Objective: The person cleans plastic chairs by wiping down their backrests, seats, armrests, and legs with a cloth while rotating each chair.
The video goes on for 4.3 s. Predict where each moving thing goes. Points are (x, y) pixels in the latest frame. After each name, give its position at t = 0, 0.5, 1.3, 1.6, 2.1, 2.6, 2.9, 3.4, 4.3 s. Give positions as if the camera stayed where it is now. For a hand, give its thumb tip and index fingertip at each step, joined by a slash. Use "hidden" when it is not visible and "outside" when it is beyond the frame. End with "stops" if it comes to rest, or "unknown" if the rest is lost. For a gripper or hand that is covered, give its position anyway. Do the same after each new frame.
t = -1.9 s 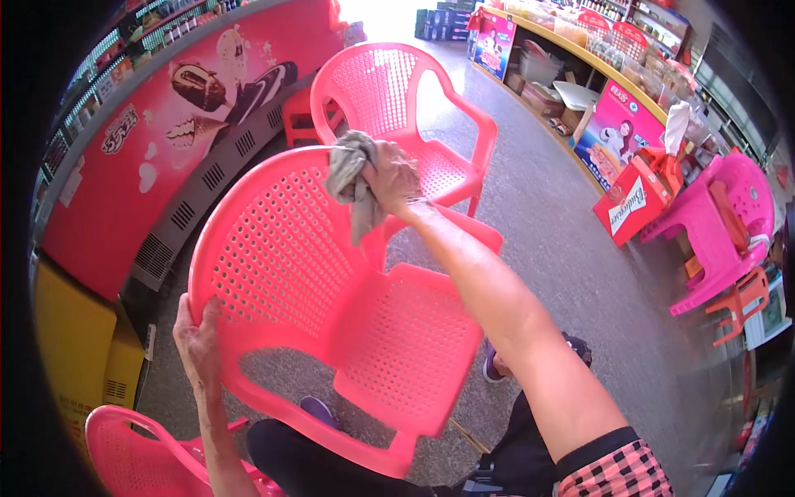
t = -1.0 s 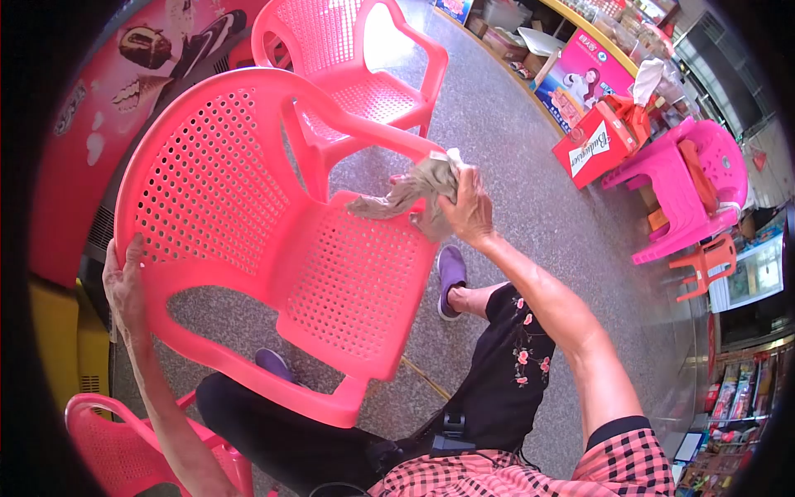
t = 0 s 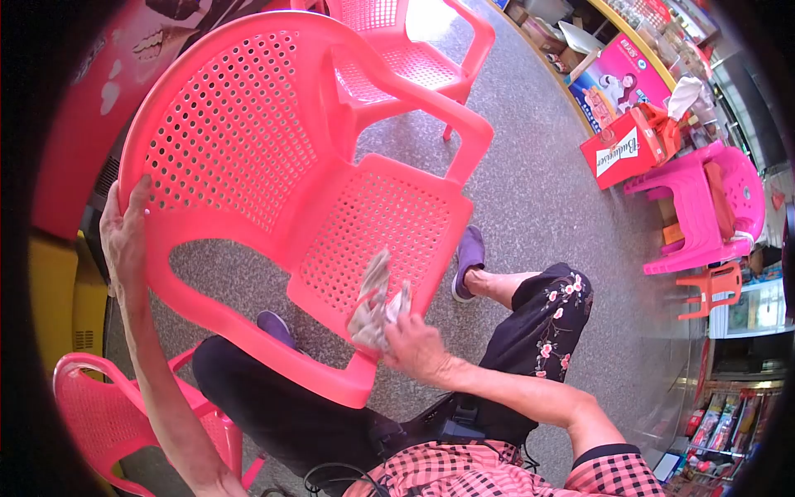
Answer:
grey cleaning cloth: (376, 308) (395, 256) (384, 230) (320, 210) (339, 254) (289, 282) (332, 324) (428, 276) (459, 211)
pink plastic armchair: (311, 205) (316, 213) (280, 218) (279, 218) (285, 220) (307, 215) (316, 221) (322, 206) (319, 202)
right hand: (394, 343)/(399, 326) (416, 239)/(410, 207) (394, 201)/(388, 174) (320, 196)/(335, 176) (347, 223)/(335, 201) (302, 285)/(295, 253) (349, 339)/(336, 312) (450, 251)/(446, 230) (463, 199)/(477, 196)

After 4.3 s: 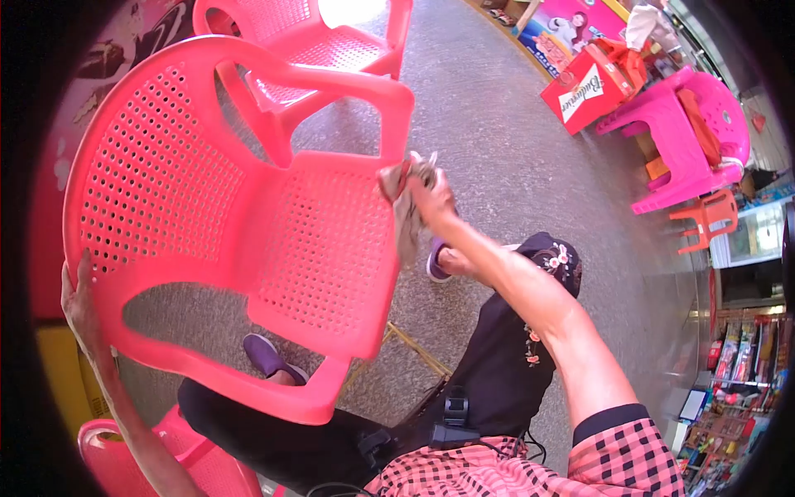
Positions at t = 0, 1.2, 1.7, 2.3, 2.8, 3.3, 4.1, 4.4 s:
grey cleaning cloth: (409, 193) (380, 367) (383, 375) (393, 318) (320, 291) (387, 316) (360, 299) (360, 300)
pink plastic armchair: (255, 224) (236, 245) (243, 229) (233, 227) (234, 166) (222, 149) (209, 141) (221, 106)
left hand: (82, 262)/(84, 245) (87, 247)/(91, 242) (196, 391)/(152, 340) (280, 357)/(277, 347) (228, 256)/(227, 241) (221, 231)/(226, 225) (221, 268)/(214, 254) (217, 199)/(218, 188)
right hand: (409, 179)/(427, 172) (375, 351)/(368, 362) (379, 375)/(378, 369) (388, 334)/(390, 312) (326, 324)/(328, 284) (384, 311)/(386, 300) (359, 302)/(368, 286) (364, 301)/(370, 289)

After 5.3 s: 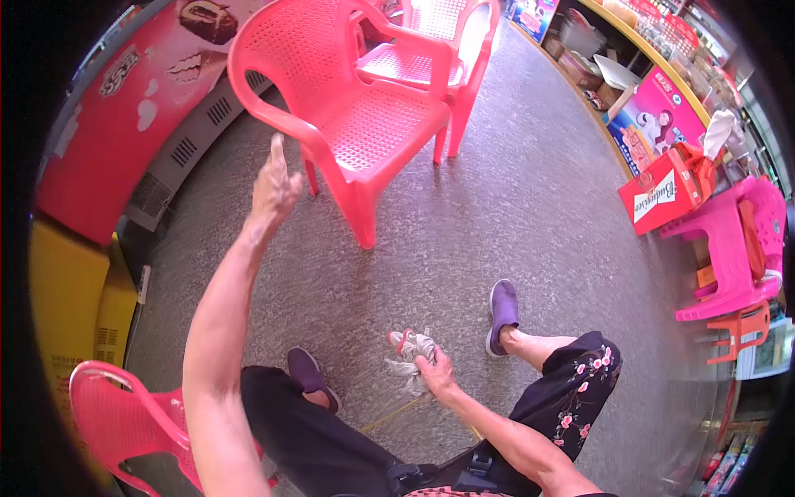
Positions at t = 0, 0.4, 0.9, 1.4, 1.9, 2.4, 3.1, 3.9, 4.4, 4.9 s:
grey cleaning cloth: (412, 355) (415, 365) (417, 374) (428, 371) (426, 358) (433, 345) (465, 298) (354, 217) (407, 313) (448, 282)
pink plastic armchair: (161, 425) (161, 425) (164, 458) (156, 366) (188, 268) (241, 293) (276, 266) (278, 259) (279, 251) (275, 252)
left hand: (298, 174)/(279, 138) (187, 379)/(162, 350) (178, 418)/(170, 416) (170, 283)/(168, 288) (265, 213)/(252, 214) (396, 261)/(365, 244) (170, 321)/(147, 305) (171, 333)/(164, 327) (172, 326)/(163, 324) (170, 324)/(162, 321)
right hand: (416, 357)/(421, 348) (419, 367)/(418, 354) (420, 372)/(422, 360) (431, 369)/(434, 359) (431, 356)/(431, 345) (437, 337)/(441, 326) (473, 294)/(484, 278) (357, 248)/(355, 204) (417, 340)/(431, 319) (446, 277)/(440, 263)

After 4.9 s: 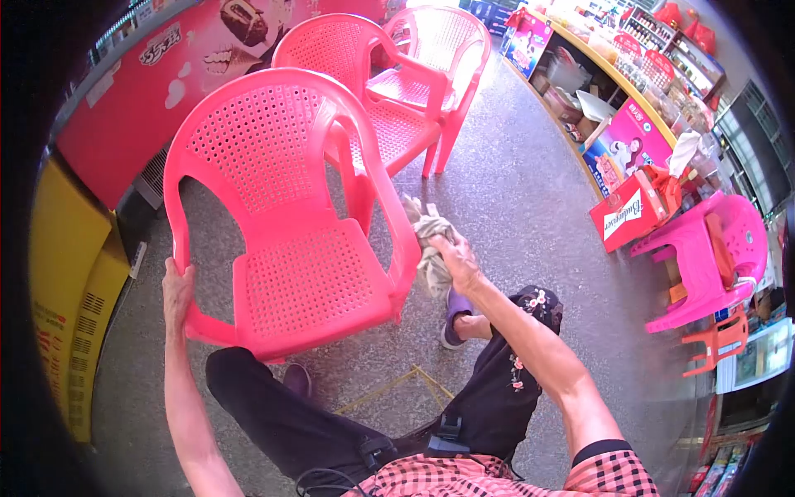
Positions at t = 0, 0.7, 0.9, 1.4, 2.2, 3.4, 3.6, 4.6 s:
grey cleaning cloth: (431, 242) (508, 272) (510, 269) (482, 176) (351, 62) (309, 135) (330, 195) (350, 219)
pink plastic armchair: (288, 224) (370, 220) (371, 218) (372, 214) (357, 208) (362, 199) stops
left hand: (187, 266)/(178, 264) (259, 250)/(248, 253) (258, 251)/(246, 254) (260, 257)/(248, 248) (267, 257)/(250, 249) (266, 252)/(253, 250) stops
right hand: (430, 237)/(426, 229) (513, 264)/(512, 257) (514, 265)/(513, 259) (474, 183)/(483, 169) (302, 59)/(313, 49) (314, 168)/(306, 143) (328, 211)/(325, 193) (351, 216)/(350, 191)

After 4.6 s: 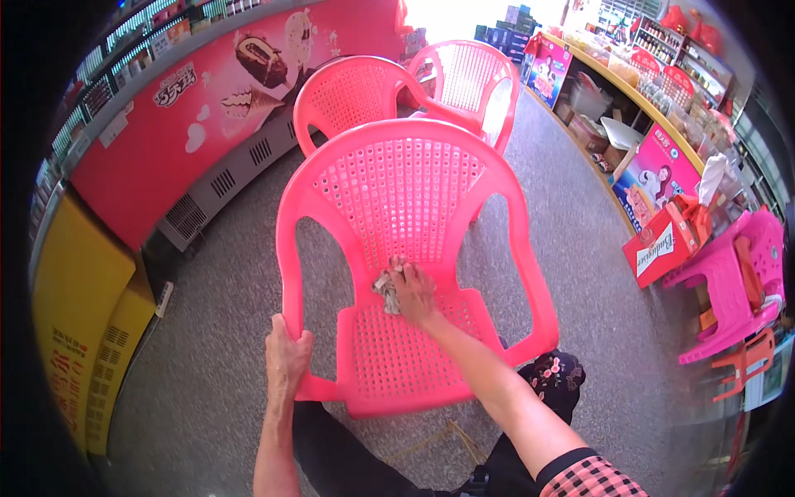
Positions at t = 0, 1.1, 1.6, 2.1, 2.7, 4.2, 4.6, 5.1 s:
grey cleaning cloth: (390, 290) (420, 282) (451, 221) (307, 214) (369, 310) (446, 286) (357, 309) (439, 318)
right hand: (390, 285)/(389, 260) (435, 282)/(432, 264) (466, 205)/(464, 185) (313, 200)/(306, 182) (382, 318)/(387, 300) (458, 285)/(474, 268) (358, 314)/(371, 293) (450, 306)/(451, 287)

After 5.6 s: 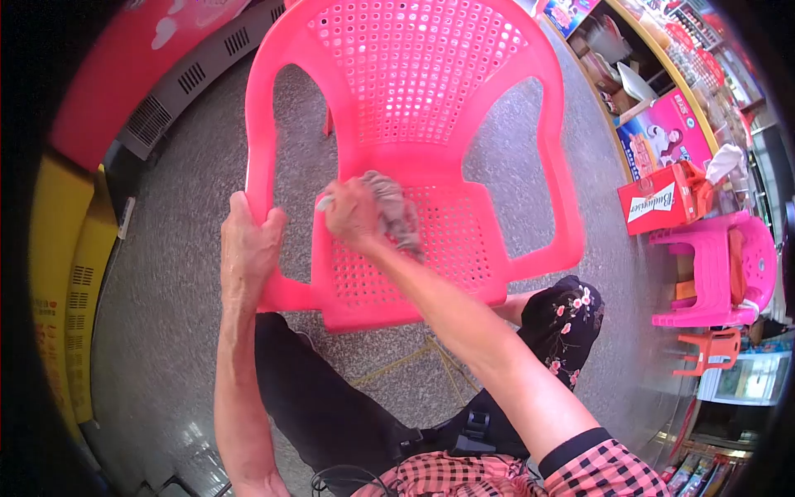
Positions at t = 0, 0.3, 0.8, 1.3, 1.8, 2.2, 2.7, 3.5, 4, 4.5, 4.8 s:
grey cleaning cloth: (388, 209) (371, 203) (345, 273) (405, 201) (484, 217) (446, 288) (421, 286) (344, 257) (353, 287) (355, 319) (357, 373)
pink plastic armchair: (404, 168) (405, 169) (410, 169) (418, 166) (407, 174) (413, 176) (412, 176) (411, 175) (421, 182) (412, 183) (415, 186)
left hand: (274, 209)/(255, 211) (276, 208)/(257, 210) (272, 210)/(257, 211) (271, 206)/(256, 212) (271, 203)/(257, 211) (278, 200)/(263, 211) (273, 198)/(257, 208) (271, 187)/(258, 208) (268, 194)/(254, 211) (240, 225)/(278, 235) (238, 288)/(284, 286)
right hand: (334, 204)/(339, 185) (335, 236)/(332, 209) (322, 310)/(309, 279) (406, 215)/(393, 196) (474, 214)/(480, 193) (432, 300)/(437, 273) (419, 299)/(408, 278) (320, 282)/(311, 250) (316, 309)/(312, 281) (348, 350)/(332, 330) (357, 379)/(342, 351)

